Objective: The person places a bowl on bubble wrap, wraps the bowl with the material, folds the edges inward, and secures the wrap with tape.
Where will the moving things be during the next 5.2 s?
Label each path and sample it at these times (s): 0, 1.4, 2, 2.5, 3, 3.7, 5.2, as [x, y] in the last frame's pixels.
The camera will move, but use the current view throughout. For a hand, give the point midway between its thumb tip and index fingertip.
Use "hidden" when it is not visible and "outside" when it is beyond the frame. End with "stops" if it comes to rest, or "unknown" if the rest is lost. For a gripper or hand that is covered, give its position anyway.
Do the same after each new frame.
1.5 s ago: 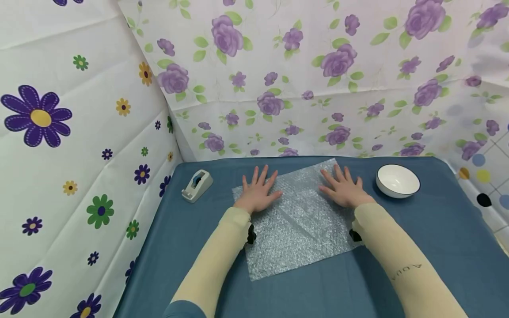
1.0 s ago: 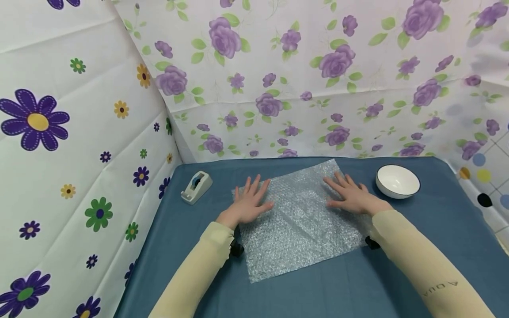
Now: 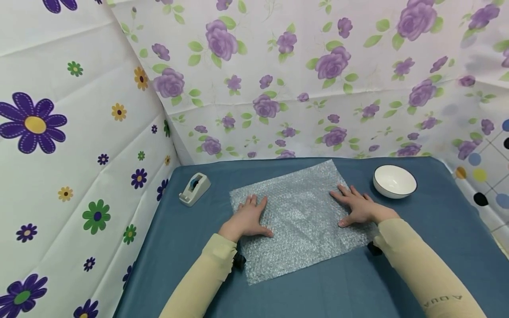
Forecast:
right hand: [327, 206] [328, 217] [329, 217] unknown

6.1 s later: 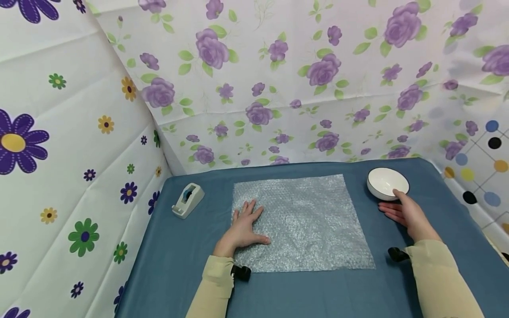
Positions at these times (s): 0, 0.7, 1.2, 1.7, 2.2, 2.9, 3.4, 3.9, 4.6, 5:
white bowl with dark rim: [388, 184] [388, 184] [387, 184] [386, 183] [386, 183] [390, 185] [373, 186] [339, 195] [317, 203] [299, 207]
right hand: [386, 190] [386, 191] [387, 190] [386, 189] [387, 189] [389, 194] [374, 193] [341, 203] [320, 210] [305, 213]

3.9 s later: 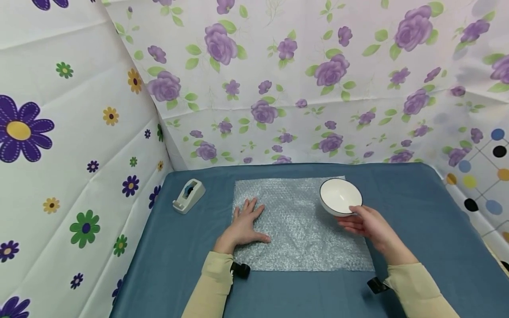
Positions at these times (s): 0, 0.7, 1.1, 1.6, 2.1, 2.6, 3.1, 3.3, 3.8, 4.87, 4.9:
white bowl with dark rim: [341, 197] [318, 204] [301, 207] [291, 212] stops
right hand: [343, 205] [322, 211] [306, 213] [296, 218] [297, 217] [297, 217] [297, 217] [297, 217] [297, 216] [329, 220] [331, 220]

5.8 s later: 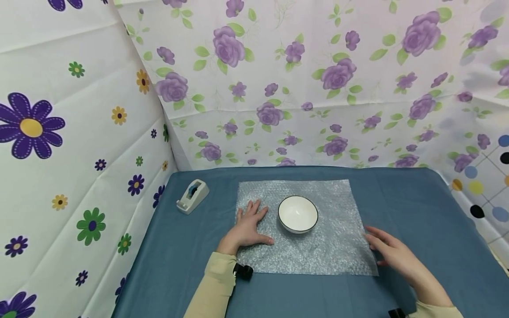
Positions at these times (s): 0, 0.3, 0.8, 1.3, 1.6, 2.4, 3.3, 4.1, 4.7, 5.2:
clear bubble wrap sheet: [300, 226] [300, 226] [299, 226] [299, 226] [299, 226] [298, 225] [296, 225] [292, 224] stops
right hand: [360, 226] [361, 229] [358, 233] [361, 245] [361, 246] [347, 232] [330, 221] [309, 208] [302, 203] [298, 203]

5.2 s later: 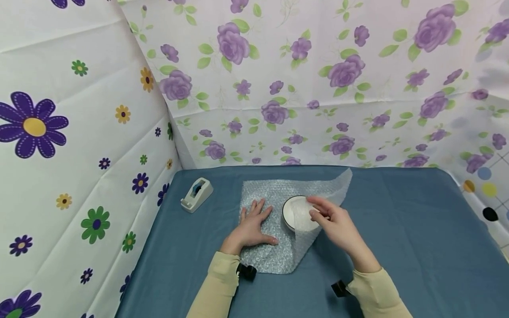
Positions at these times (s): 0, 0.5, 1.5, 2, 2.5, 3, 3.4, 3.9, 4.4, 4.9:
right hand: [303, 204] [298, 208] [300, 203] [299, 212] [298, 209] [300, 211] [303, 212] [307, 209] [308, 209] [337, 171]

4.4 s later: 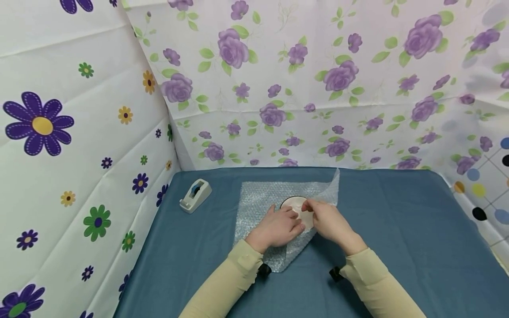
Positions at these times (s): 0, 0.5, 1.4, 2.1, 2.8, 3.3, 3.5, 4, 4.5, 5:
right hand: [305, 209] [333, 173] [341, 183] [343, 174] [328, 184] [314, 193] [308, 199] [305, 203] [300, 206] [292, 212]

